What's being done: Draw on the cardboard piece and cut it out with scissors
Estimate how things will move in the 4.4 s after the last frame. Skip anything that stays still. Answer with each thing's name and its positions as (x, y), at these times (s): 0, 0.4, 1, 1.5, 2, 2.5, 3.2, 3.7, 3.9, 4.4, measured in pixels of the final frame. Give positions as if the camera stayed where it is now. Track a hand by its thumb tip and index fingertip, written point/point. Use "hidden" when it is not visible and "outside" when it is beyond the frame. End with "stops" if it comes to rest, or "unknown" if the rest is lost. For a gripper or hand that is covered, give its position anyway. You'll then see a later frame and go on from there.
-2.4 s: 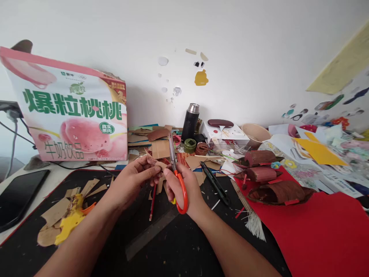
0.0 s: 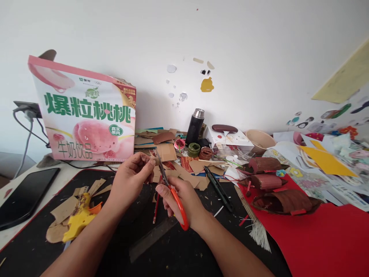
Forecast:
red and yellow handled scissors: (170, 188) (170, 187) (170, 187) (170, 187) (169, 187) (167, 189) (166, 190) (179, 178) stops
small cardboard piece: (155, 160) (155, 160) (154, 161) (154, 161) (153, 161) (148, 160) (147, 159) (163, 167) (163, 167) (161, 162)
left hand: (160, 161)/(152, 167) (161, 161)/(152, 167) (159, 160)/(152, 167) (158, 161)/(150, 167) (158, 161)/(150, 167) (155, 162)/(146, 168) (154, 161)/(144, 166) (171, 168)/(165, 172) (172, 169)/(165, 173) (166, 165)/(156, 168)
right hand: (150, 187)/(159, 194) (151, 187)/(161, 195) (154, 184)/(165, 195) (152, 187)/(163, 195) (154, 186)/(166, 197) (155, 188)/(165, 198) (150, 193)/(158, 199) (161, 175)/(165, 179) (165, 173)/(168, 179) (164, 173)/(167, 181)

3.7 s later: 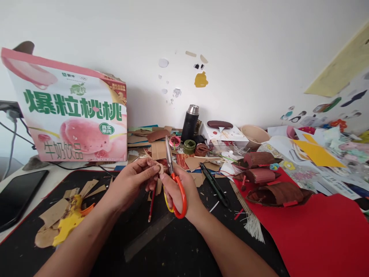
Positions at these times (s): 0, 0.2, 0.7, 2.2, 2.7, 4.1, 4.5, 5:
red and yellow handled scissors: (173, 176) (175, 175) (172, 175) (165, 184) stops
small cardboard piece: (157, 165) (157, 165) (154, 160) (150, 158) stops
left hand: (164, 166)/(158, 171) (165, 167)/(159, 171) (159, 163)/(149, 167) (157, 159)/(148, 170) (155, 161)/(146, 175) (156, 160)/(146, 172) (154, 159)/(145, 171) (154, 160)/(143, 174)
right hand: (155, 174)/(159, 177) (158, 171)/(162, 178) (157, 171)/(161, 179) (145, 183)/(150, 189) (146, 184)/(154, 190) stops

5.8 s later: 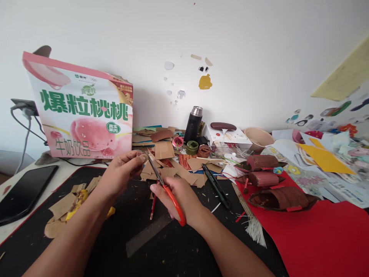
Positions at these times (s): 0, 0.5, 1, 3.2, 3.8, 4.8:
red and yellow handled scissors: (164, 186) (163, 187) (162, 188) (163, 189) (169, 179) (163, 184)
small cardboard piece: (145, 156) (143, 158) (143, 159) (146, 161) (153, 159) (151, 153)
left hand: (151, 158)/(142, 166) (150, 160)/(139, 169) (149, 162)/(139, 169) (149, 164)/(138, 172) (157, 158)/(148, 171) (153, 154)/(147, 167)
right hand: (149, 187)/(162, 196) (145, 190)/(156, 197) (141, 191)/(150, 196) (144, 189)/(157, 199) (157, 173)/(156, 185) (150, 191)/(146, 187)

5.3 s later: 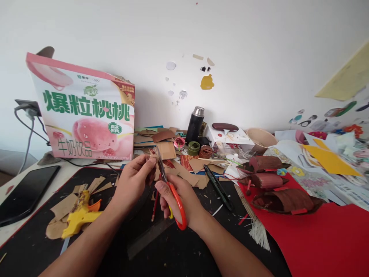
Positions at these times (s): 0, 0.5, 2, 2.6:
red and yellow handled scissors: (167, 183) (168, 184) (169, 184) (182, 173)
small cardboard piece: (154, 156) (154, 156) (155, 158) (167, 166)
left hand: (159, 158)/(152, 172) (159, 159)/(153, 172) (161, 160)/(154, 170) (172, 167)/(167, 180)
right hand: (150, 181)/(153, 190) (150, 181)/(156, 194) (151, 183)/(160, 195) (168, 165)/(170, 174)

